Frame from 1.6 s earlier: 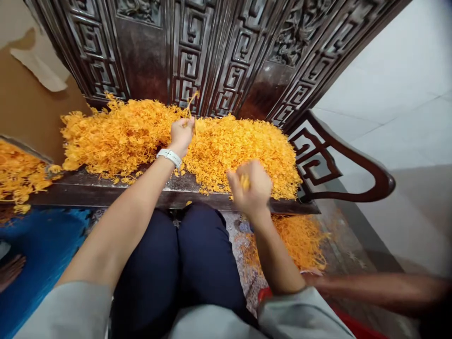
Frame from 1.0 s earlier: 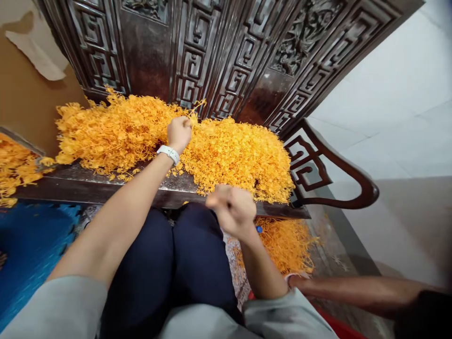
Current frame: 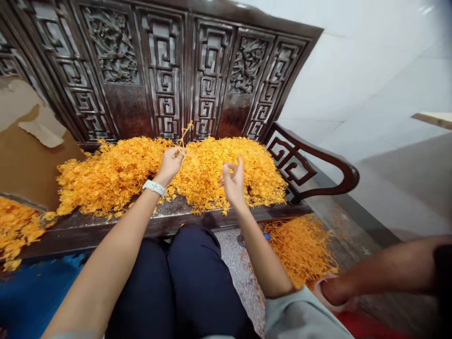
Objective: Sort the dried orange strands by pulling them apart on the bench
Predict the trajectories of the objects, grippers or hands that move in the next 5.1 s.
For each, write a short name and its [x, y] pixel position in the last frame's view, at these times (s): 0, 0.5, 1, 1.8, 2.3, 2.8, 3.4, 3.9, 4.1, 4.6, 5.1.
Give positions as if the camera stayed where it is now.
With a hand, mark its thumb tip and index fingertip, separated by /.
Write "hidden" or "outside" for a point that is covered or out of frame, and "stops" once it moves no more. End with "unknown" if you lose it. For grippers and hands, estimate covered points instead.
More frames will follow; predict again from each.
orange branched strand: [182, 141] [171, 139] [190, 141] [189, 143] [186, 145] [191, 155] [178, 156] [201, 160] [193, 168] [191, 152] [202, 162]
left hand: [187, 150]/[184, 158] [178, 149]/[178, 155] [196, 150]/[194, 159] [193, 150]/[191, 149] [186, 141]/[186, 149] [192, 154]/[193, 155] [173, 152]/[176, 148] [200, 151]/[204, 152] [196, 159]/[196, 157] [188, 149]/[194, 151] [199, 153]/[201, 154]
right hand: [223, 166]/[229, 155] [188, 235]/[183, 240] [205, 171]/[204, 178] [203, 200]/[205, 203] [208, 171]/[206, 169] [197, 172]/[202, 167] [263, 246]/[258, 255] [198, 175]/[201, 177] [196, 189]/[200, 197] [232, 165]/[234, 165] [210, 174]/[210, 171]

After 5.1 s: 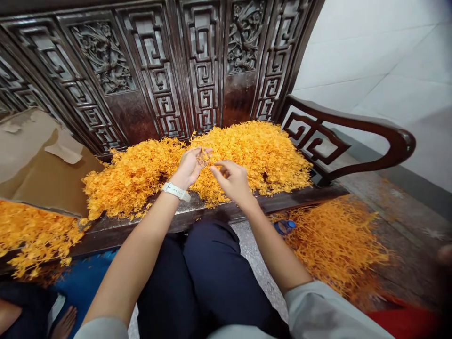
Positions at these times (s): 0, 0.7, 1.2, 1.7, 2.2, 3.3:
orange branched strand: [205, 157] [181, 155] [204, 161] [178, 161] [208, 168] hidden
left hand: [201, 149]/[203, 149] [168, 153]/[174, 148] [204, 146]/[204, 154] [170, 155]/[171, 155] [206, 156]/[210, 160] [235, 208]/[226, 208]
right hand: [215, 169]/[214, 165] [224, 171]/[218, 178] [207, 167]/[202, 161] [242, 225]/[243, 225] [209, 179]/[214, 174] [253, 241]/[251, 247]

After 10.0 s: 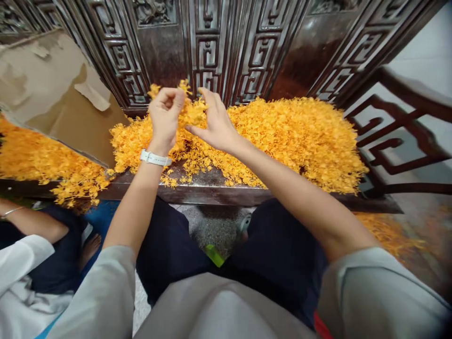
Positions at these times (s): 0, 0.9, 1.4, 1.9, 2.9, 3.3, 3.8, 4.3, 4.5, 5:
orange leafy sprig: [180, 97] [263, 104] hidden hidden hidden hidden hidden hidden hidden hidden
orange leafy sprig: hidden hidden hidden [274, 102] [330, 95] [281, 119] [246, 125] [245, 122] [243, 122] [243, 135]
left hand: [183, 94]/[184, 98] [187, 125]/[184, 120] [229, 124]/[225, 116] [228, 142]/[223, 133] unknown
right hand: [190, 129]/[190, 108] [265, 93]/[246, 107] [239, 130]/[257, 96] [270, 107]/[266, 123] [337, 91]/[324, 111] [283, 112]/[293, 124] [250, 128]/[259, 130] [246, 133]/[245, 119] [242, 126]/[247, 134] [253, 110]/[250, 122]

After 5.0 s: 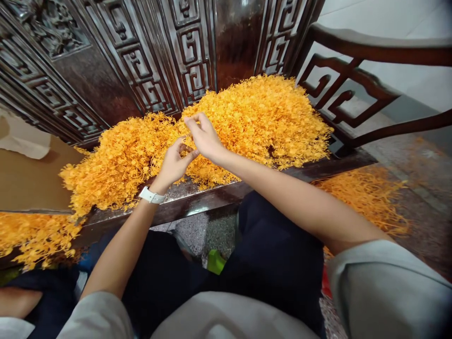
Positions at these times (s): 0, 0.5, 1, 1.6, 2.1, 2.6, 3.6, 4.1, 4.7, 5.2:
orange branched leafy strand: hidden hidden hidden hidden hidden hidden [176, 166] [182, 158] [170, 173] [178, 171]
left hand: [203, 151]/[194, 147] [201, 149]/[194, 160] [184, 157]/[180, 167] [189, 144]/[188, 151] [190, 151]/[188, 159] [184, 156]/[183, 166] [167, 133]/[170, 139] [160, 130]/[165, 144] [152, 133]/[158, 151] [172, 134]/[174, 148]
right hand: [185, 115]/[190, 126] [181, 99]/[191, 120] [226, 79]/[235, 97] [202, 92]/[203, 114] [181, 111]/[197, 126] [208, 87]/[226, 102] [177, 140]/[183, 141] [184, 119]/[192, 131] [214, 99]/[226, 106] [172, 143]/[188, 148]

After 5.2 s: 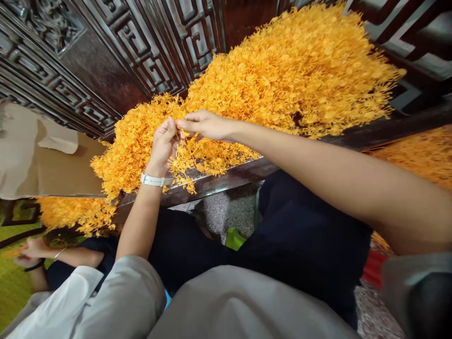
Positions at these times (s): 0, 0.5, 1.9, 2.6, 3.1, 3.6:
orange branched leafy strand: [184, 153] [191, 139] [222, 80] [179, 55] [195, 96] [186, 93]
left hand: [172, 114]/[178, 130] [178, 108]/[193, 121] [176, 88]/[185, 90] [162, 58]/[190, 50] [175, 76]/[195, 84] [164, 80]/[169, 70]
right hand: [172, 124]/[190, 127] [189, 117]/[202, 115] [204, 50]/[222, 61] [186, 58]/[209, 72] [187, 107]/[203, 101] [182, 87]/[199, 105]

